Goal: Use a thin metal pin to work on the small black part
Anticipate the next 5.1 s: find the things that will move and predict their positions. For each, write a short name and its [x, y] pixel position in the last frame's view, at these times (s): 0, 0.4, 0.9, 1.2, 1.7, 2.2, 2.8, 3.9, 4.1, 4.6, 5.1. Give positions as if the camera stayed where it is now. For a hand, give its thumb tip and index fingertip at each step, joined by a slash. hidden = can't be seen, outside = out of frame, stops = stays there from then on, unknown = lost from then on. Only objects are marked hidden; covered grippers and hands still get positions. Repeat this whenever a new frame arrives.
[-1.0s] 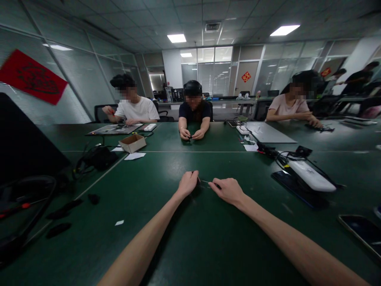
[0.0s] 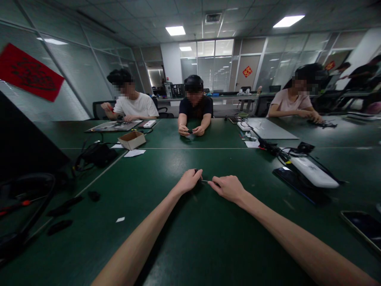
right hand: [211, 183]/[216, 185] [212, 183]/[216, 185] [211, 183]/[216, 185] [212, 182]/[216, 185] [211, 184]/[216, 185] [215, 176]/[216, 180] [212, 182]/[215, 184] stops

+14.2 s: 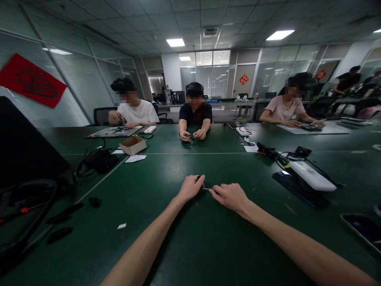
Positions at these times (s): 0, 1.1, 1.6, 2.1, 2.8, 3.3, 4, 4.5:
left hand: [204, 176]/[204, 187] [197, 170]/[200, 184] [202, 173]/[203, 185] [202, 174]/[203, 185] [204, 176]/[203, 187] [205, 177]/[203, 186] [199, 172]/[201, 185] [200, 173]/[201, 185]

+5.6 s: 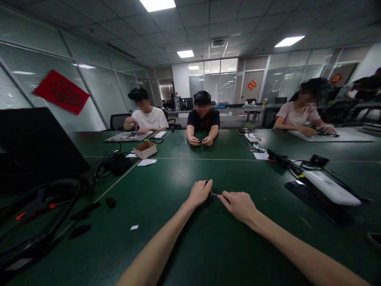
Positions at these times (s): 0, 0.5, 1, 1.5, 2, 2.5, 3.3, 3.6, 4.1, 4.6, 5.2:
thin metal pin tool: [215, 195] [217, 194] [225, 180] [216, 194] stops
right hand: [222, 197]/[225, 201] [223, 196]/[225, 201] [229, 187]/[227, 192] [222, 195]/[225, 199] stops

